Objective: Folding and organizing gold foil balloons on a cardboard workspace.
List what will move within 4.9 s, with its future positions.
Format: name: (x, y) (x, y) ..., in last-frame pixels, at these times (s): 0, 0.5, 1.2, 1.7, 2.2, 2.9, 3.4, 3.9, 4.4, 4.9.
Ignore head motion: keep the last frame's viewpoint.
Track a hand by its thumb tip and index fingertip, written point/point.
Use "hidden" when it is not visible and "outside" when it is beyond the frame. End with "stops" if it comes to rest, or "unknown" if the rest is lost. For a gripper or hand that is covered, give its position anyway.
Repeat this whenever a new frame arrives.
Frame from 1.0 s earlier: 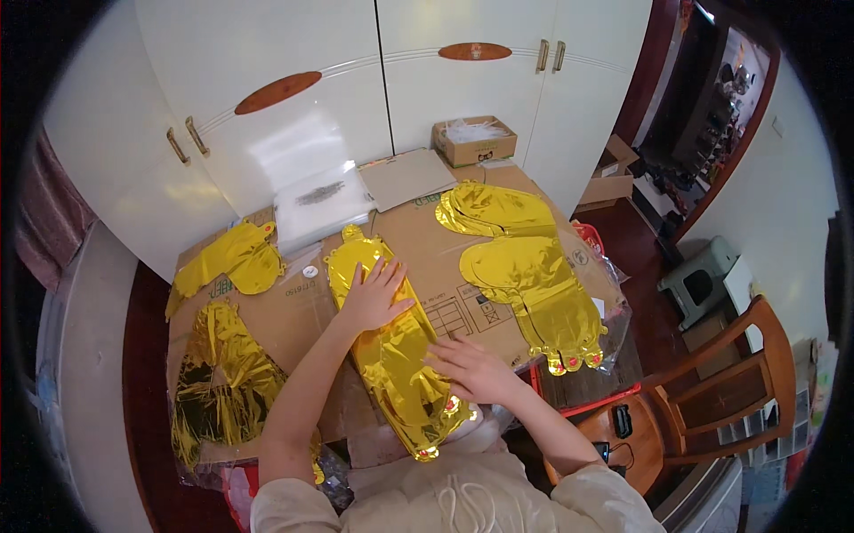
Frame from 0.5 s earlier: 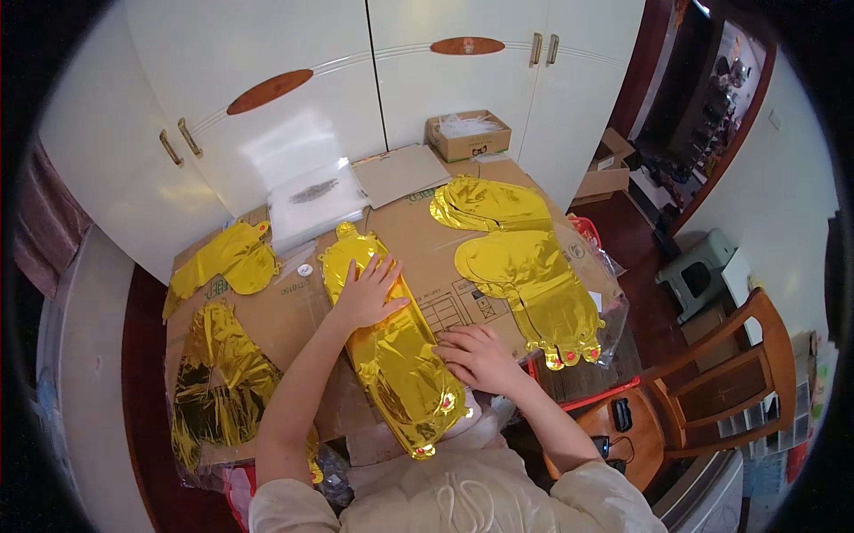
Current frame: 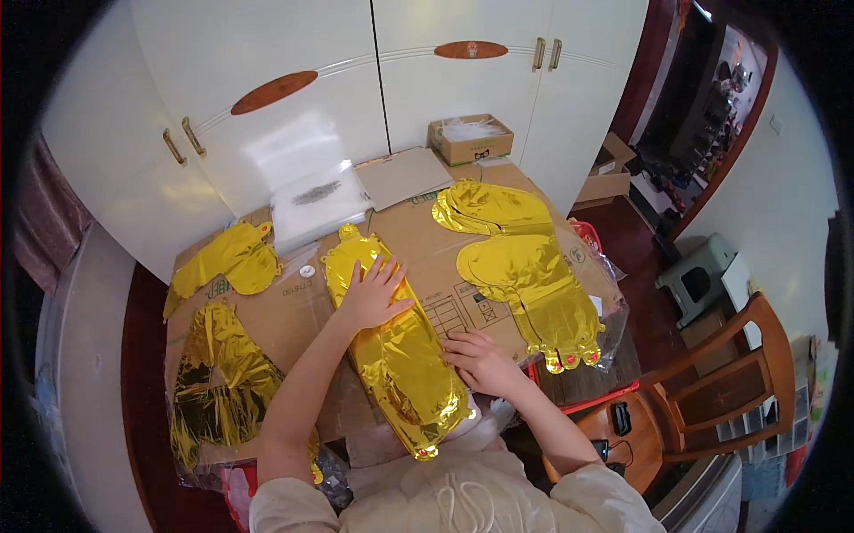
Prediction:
left hand: (411, 304)/(402, 265) (414, 303)/(403, 262) (412, 296)/(395, 255) (410, 283)/(386, 244) (413, 296)/(385, 242) (412, 302)/(385, 241) unknown
right hand: (460, 369)/(444, 355) (460, 368)/(449, 355) (419, 351)/(418, 321) (426, 358)/(420, 330) (442, 385)/(433, 362) (415, 293)/(418, 252) (438, 335)/(441, 281) (457, 359)/(442, 307) (451, 370)/(428, 344) (448, 387)/(429, 359)

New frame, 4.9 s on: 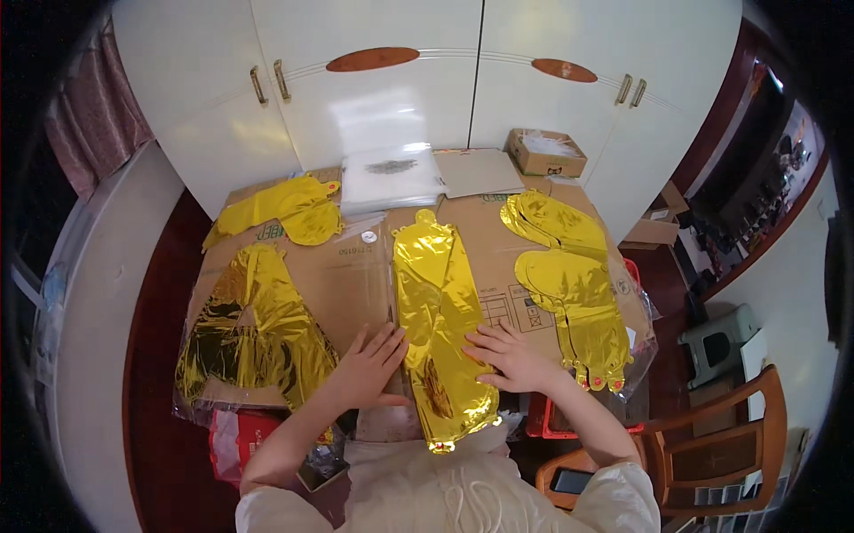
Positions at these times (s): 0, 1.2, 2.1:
left hand: (407, 402)/(404, 341) (410, 410)/(416, 417) (406, 424)/(410, 429)
right hand: (480, 380)/(468, 349) (472, 322)/(471, 285) (485, 347)/(471, 323)

